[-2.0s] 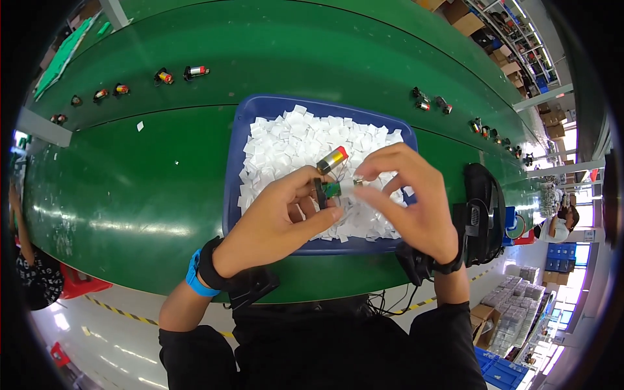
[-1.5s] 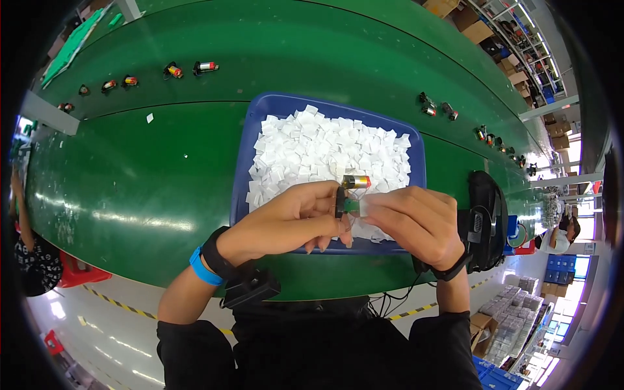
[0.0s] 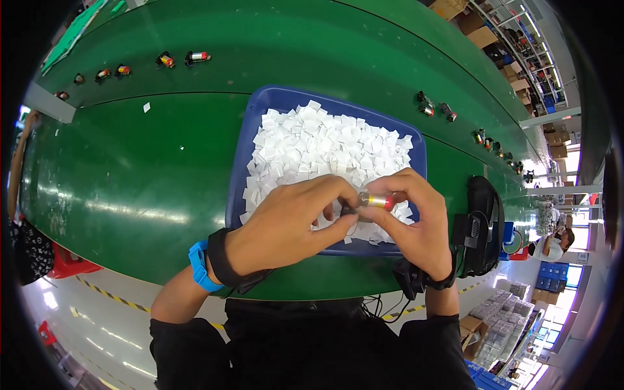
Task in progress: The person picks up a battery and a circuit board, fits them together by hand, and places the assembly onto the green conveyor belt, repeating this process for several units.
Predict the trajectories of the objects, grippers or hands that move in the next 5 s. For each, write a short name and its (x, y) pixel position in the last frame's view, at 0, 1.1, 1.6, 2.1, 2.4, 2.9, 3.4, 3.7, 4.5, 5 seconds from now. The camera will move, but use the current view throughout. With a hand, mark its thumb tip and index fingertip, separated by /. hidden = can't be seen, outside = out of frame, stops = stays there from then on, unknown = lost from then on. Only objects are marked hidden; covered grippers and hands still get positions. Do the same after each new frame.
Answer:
battery and circuit board assembly: (369, 203) (356, 228) (363, 226) (369, 223) (361, 217) (360, 204) (360, 200) (365, 207) (362, 215) (352, 221)
left hand: (351, 221)/(348, 203) (351, 209)/(351, 212) (357, 210)/(352, 210) (358, 211)/(361, 200) (351, 226)/(357, 210) (362, 226)/(366, 201) (350, 216)/(351, 180) (347, 225)/(352, 187) (351, 230)/(359, 196) (356, 227)/(355, 215)
right hand: (365, 212)/(373, 188) (367, 240)/(376, 227) (371, 234)/(385, 226) (377, 229)/(383, 230) (380, 223)/(384, 225) (382, 213)/(383, 211) (362, 224)/(376, 205) (363, 225)/(378, 207) (361, 229)/(369, 215) (359, 237)/(373, 220)

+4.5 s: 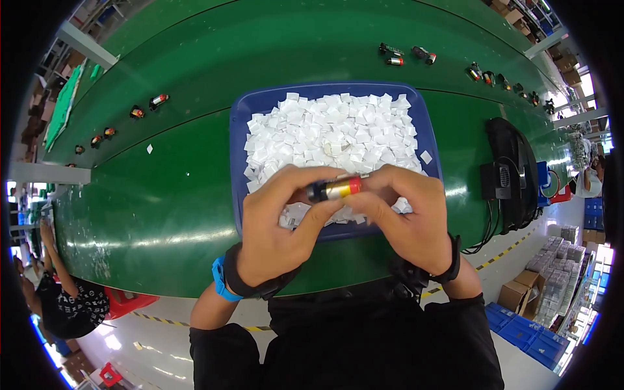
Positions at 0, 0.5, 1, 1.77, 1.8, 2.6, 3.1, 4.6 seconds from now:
battery and circuit board assembly: (335, 188) (330, 197) (169, 97) (173, 102) stops
small white paper square: (149, 149) (149, 149) (159, 146) (174, 140) (190, 138) hidden hidden hidden
left hand: (341, 206)/(338, 170) (345, 201)/(348, 190) (188, 85)/(184, 90) (174, 147)/(173, 144) (186, 143)/(186, 141) (167, 150)/(164, 142) (164, 149)/(162, 144) (169, 148)/(162, 149)
right hand: (352, 203)/(358, 187) (355, 211)/(357, 190) (365, 254)/(362, 231) (371, 250)/(371, 242) (371, 250)/(371, 242) (365, 273)/(364, 267) (353, 281)/(353, 275) (353, 278)/(354, 272)

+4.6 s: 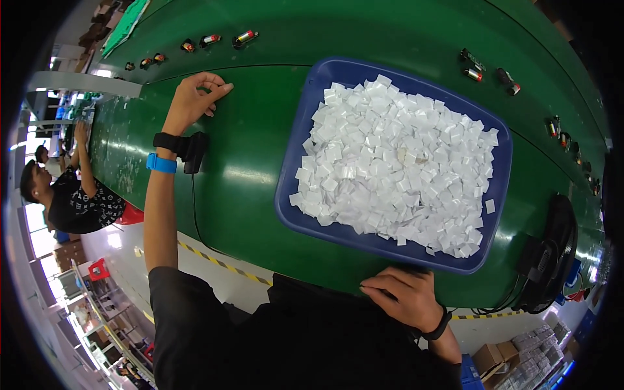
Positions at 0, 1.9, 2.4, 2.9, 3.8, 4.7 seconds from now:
left hand: (228, 87)/(221, 86) (317, 143)/(316, 141) (225, 113)/(227, 105) (232, 125)/(235, 117) (281, 109)/(277, 104) (186, 91)/(183, 79)

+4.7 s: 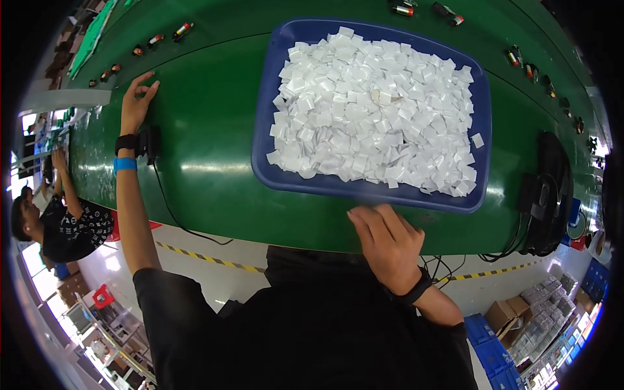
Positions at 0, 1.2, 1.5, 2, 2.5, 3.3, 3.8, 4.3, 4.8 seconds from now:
battery and circuit board assembly: (404, 7) (404, 7) (404, 7) (404, 7) (404, 7) (404, 7) (404, 7) (359, 3) (439, 120)
left hand: (157, 84)/(153, 73) (161, 74)/(159, 73) (158, 76)/(157, 74) (162, 76)/(160, 72) (216, 75)/(215, 74) (318, 83)/(315, 88) (282, 55)/(276, 80) (309, 71)/(317, 93) (409, 154)/(406, 140)
right hand: (357, 215)/(363, 215) (443, 169)/(446, 166) (454, 174)/(457, 171) (451, 178)/(453, 173) (448, 183)/(452, 174) (486, 165)/(487, 150) (421, 11)/(421, 3) (386, 25)/(391, 18) (440, 151)/(442, 145)

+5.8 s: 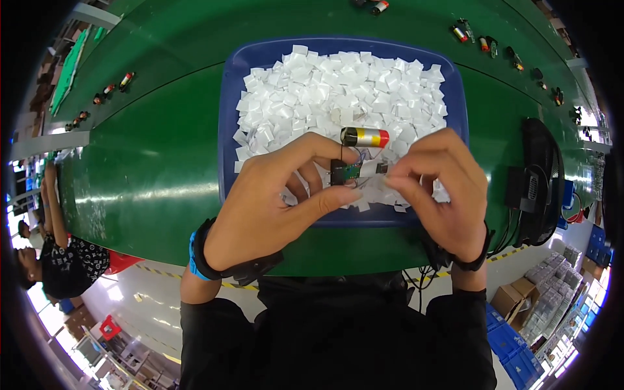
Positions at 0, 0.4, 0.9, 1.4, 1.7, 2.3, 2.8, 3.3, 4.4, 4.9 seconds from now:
battery and circuit board assembly: (359, 155) (358, 151) (377, 176) (371, 187) (380, 174) (371, 182) (376, 180) (378, 162) (384, 185) (378, 195)
left hand: (339, 205)/(340, 169) (345, 192)/(345, 162) (353, 192)/(355, 175) (348, 191)/(361, 169) (360, 183)/(370, 147) (353, 203)/(378, 163) (364, 197)/(381, 159) (371, 185)/(365, 137) (366, 200)/(377, 160) (370, 204)/(376, 176)
right hand: (386, 183)/(392, 173) (395, 182)/(397, 167) (382, 193)/(382, 159) (389, 198)/(395, 177) (395, 190)/(406, 184) (392, 190)/(395, 186) (396, 190)/(394, 179) (408, 185)/(432, 166) (401, 193)/(413, 162) (387, 218)/(399, 176)

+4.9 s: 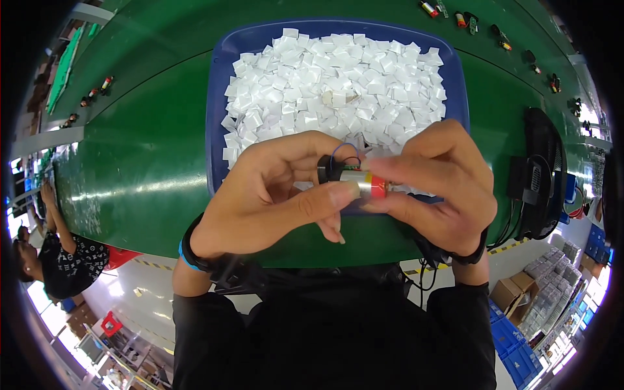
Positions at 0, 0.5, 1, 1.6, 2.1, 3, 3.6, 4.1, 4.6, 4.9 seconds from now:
battery and circuit board assembly: (354, 178) (338, 176) (241, 9) stops
battery and circuit board assembly: hidden outside outside outside (353, 153) (349, 168) (356, 167) (355, 197) (357, 175) (344, 171)
left hand: (349, 189)/(357, 159) (344, 182)/(346, 156) outside (325, 8)/outside (339, 182)/(332, 178) (326, 192)/(337, 190) (343, 182)/(343, 141) (328, 192)/(333, 180) (338, 170)/(351, 156) (337, 184)/(350, 152)
right hand: (371, 206)/(380, 157) (362, 203)/(366, 162) (367, 177)/(369, 161) (386, 152)/(393, 140) (374, 168)/(382, 155) (399, 139)/(403, 122) (376, 180)/(377, 144) (374, 196)/(372, 189) (370, 193)/(373, 189) (368, 182)/(368, 176)

